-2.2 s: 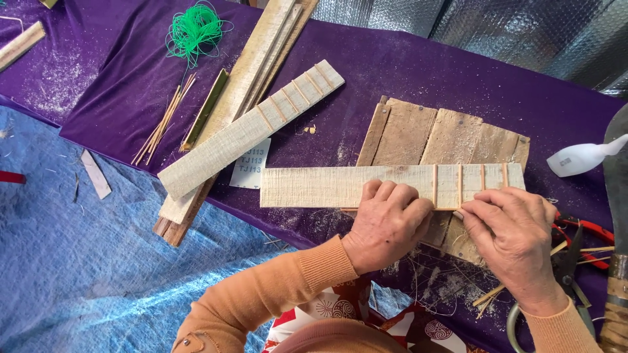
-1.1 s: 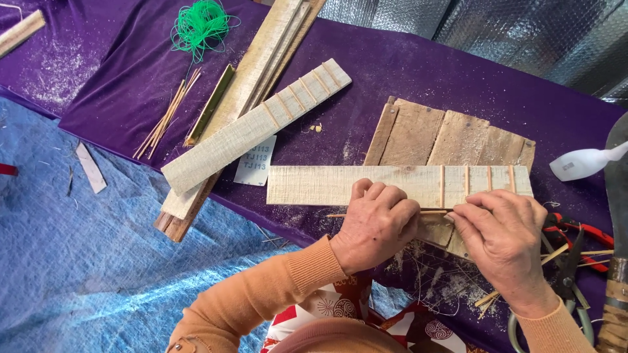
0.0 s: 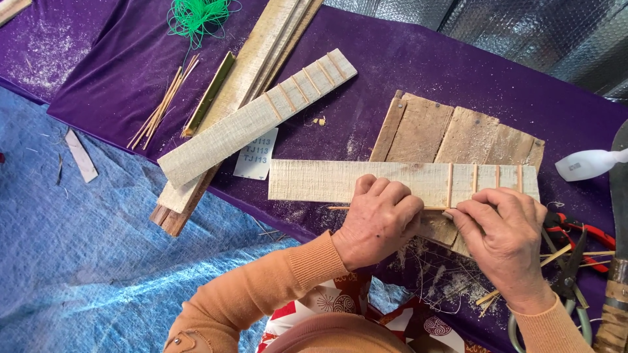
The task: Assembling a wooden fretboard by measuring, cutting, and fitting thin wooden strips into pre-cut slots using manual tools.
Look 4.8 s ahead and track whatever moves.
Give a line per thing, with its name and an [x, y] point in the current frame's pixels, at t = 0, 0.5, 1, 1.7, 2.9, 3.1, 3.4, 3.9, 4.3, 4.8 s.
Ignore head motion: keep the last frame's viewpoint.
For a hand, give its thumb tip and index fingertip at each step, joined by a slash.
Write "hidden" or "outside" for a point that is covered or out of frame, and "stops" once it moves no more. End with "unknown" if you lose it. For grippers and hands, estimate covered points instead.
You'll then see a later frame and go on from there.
thin wooden fret stick: [427, 208] [427, 208] [423, 206] [416, 183] [416, 188] [417, 183] [417, 180] [418, 178] [414, 165] [408, 162]
curved machete with wrapped handle: [620, 249] [620, 249] [620, 249] [620, 249] [620, 249] [620, 249] [620, 249] [622, 248] [624, 246] outside
left hand: [415, 208]/[410, 213] [419, 208]/[412, 212] [412, 204]/[412, 205] [407, 188]/[406, 185] [407, 202]/[404, 203] [409, 203]/[405, 203] [408, 209]/[405, 203] [409, 203]/[405, 201] [410, 208]/[406, 181] [412, 206]/[403, 174]
right hand: [451, 208]/[461, 210] [450, 209]/[460, 210] [455, 220]/[464, 212] [429, 212]/[428, 205] [429, 210]/[426, 209] [430, 209]/[426, 211] [438, 211]/[434, 209] [602, 284]/outside [597, 290]/[616, 289] outside/[615, 307]

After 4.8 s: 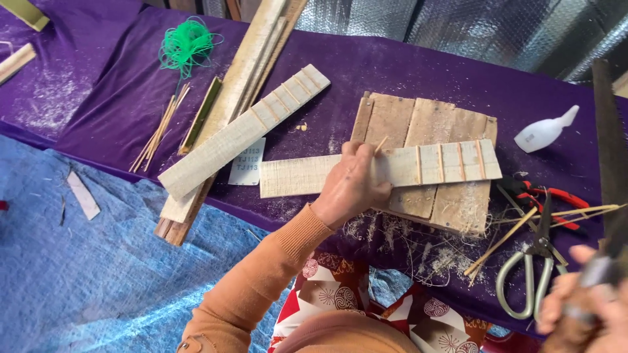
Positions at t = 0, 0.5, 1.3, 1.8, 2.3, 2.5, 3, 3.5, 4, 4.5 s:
curved machete with wrapped handle: [610, 255] outside hidden hidden hidden [586, 187] [595, 179] [601, 171] [605, 170] [555, 262]
left hand: [388, 186]/[375, 158] [386, 186]/[379, 154] [385, 184]/[379, 147] stops
right hand: [590, 288]/[578, 251] outside unknown

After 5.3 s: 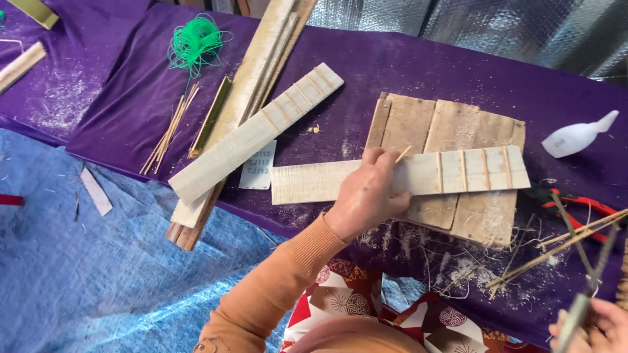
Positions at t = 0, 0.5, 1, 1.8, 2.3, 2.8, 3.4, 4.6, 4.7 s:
large scissors with grey loop handles: [581, 306] [486, 299] [433, 274] [433, 265] [436, 263] [430, 239] [461, 235] [538, 231] [534, 234]
right hand: [556, 314]/[585, 302] [493, 323]/[472, 281] [431, 285]/[434, 253] [428, 274]/[432, 244] [429, 271]/[434, 242] [420, 247]/[428, 222] [463, 250]/[469, 197] [544, 238]/[531, 234] [537, 234]/[540, 241]

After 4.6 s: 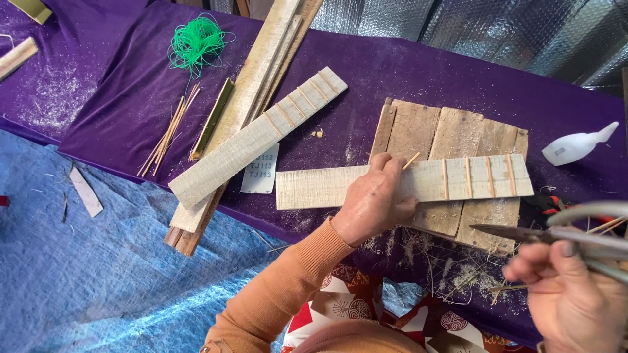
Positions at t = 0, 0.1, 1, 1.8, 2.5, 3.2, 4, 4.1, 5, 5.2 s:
large scissors with grey loop handles: [549, 238] [545, 242] [506, 219] [470, 191] [469, 193] [465, 196] [463, 205] [463, 204] [461, 217] [473, 229]
left hand: [411, 202]/[402, 163] [409, 202]/[403, 162] [407, 200]/[404, 162] [407, 197]/[402, 164] [406, 198]/[401, 169] [406, 197]/[401, 168] [405, 198]/[399, 175] stops
right hand: [557, 246]/[543, 242] [550, 242]/[552, 249] [479, 199]/[479, 194] [445, 174]/[447, 169] [444, 175]/[446, 168] [441, 177]/[443, 171] [440, 187]/[443, 180] [440, 186]/[443, 180] [437, 197]/[441, 191] [447, 207]/[452, 199]

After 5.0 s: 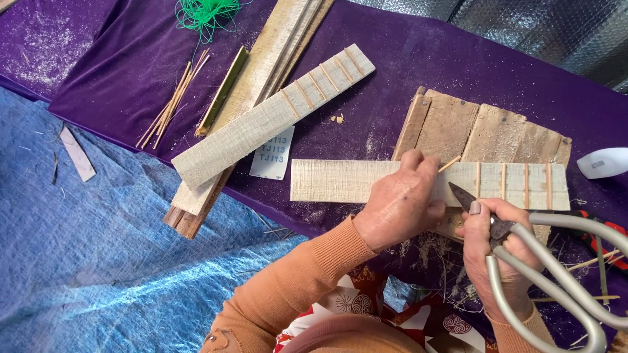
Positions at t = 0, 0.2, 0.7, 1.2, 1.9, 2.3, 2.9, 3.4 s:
large scissors with grey loop handles: [501, 233] [513, 248] [493, 277] [485, 276] [481, 273] [476, 272] [481, 271] [478, 261]
right hand: [475, 208]/[480, 201] [486, 220]/[491, 211] [475, 244]/[476, 238] [468, 246]/[470, 234] [466, 250]/[464, 238] [480, 246]/[466, 220] [462, 245]/[457, 247] [463, 240]/[467, 215]

